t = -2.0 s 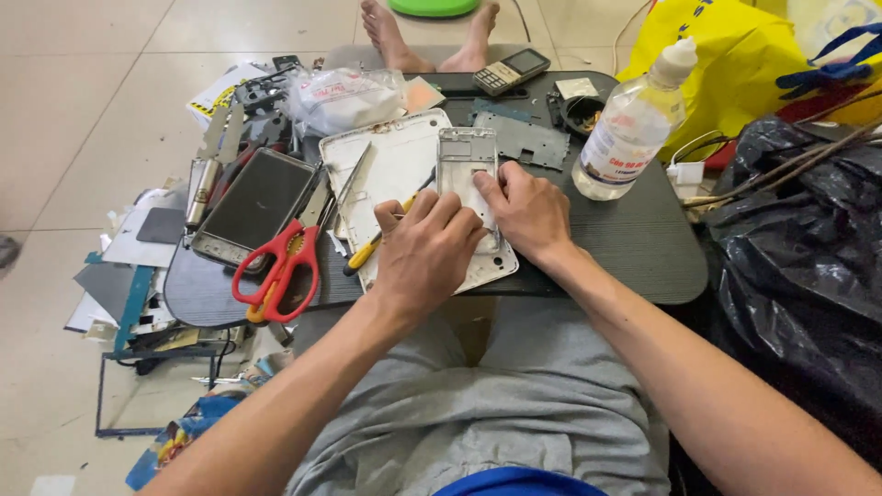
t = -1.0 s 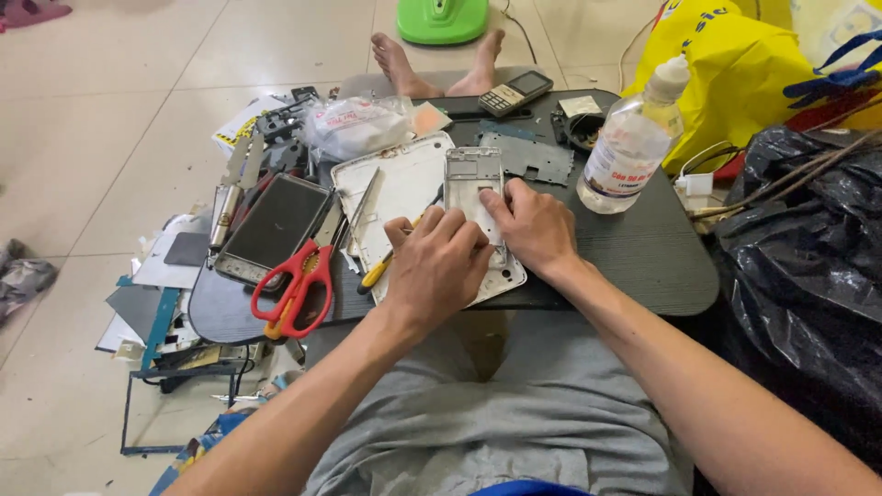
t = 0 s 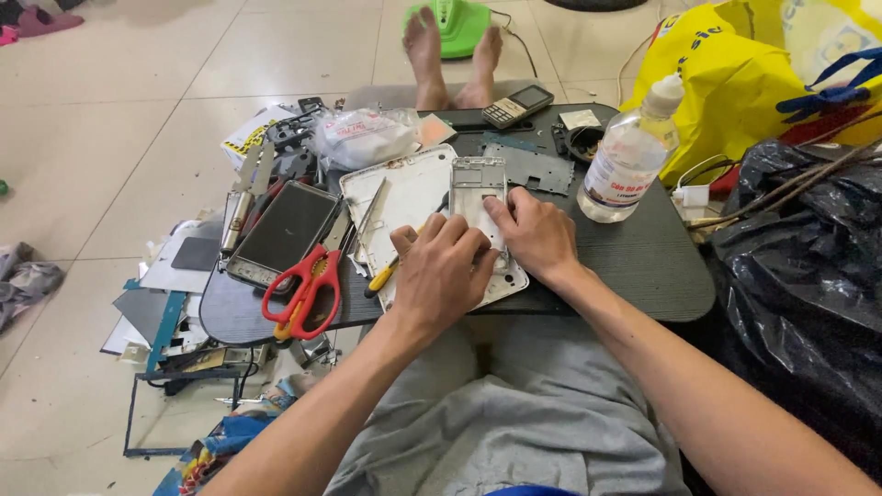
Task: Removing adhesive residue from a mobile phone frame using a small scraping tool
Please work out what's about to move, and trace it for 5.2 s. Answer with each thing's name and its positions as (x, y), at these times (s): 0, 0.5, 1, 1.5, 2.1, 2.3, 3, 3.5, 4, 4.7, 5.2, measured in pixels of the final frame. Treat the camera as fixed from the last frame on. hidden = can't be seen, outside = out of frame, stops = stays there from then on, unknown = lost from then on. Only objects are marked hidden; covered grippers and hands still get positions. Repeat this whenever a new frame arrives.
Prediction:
small metal scraping tool: hidden hidden hidden hidden (490, 252) (484, 248) (490, 249) (479, 248) (470, 248) (492, 250) (493, 254)

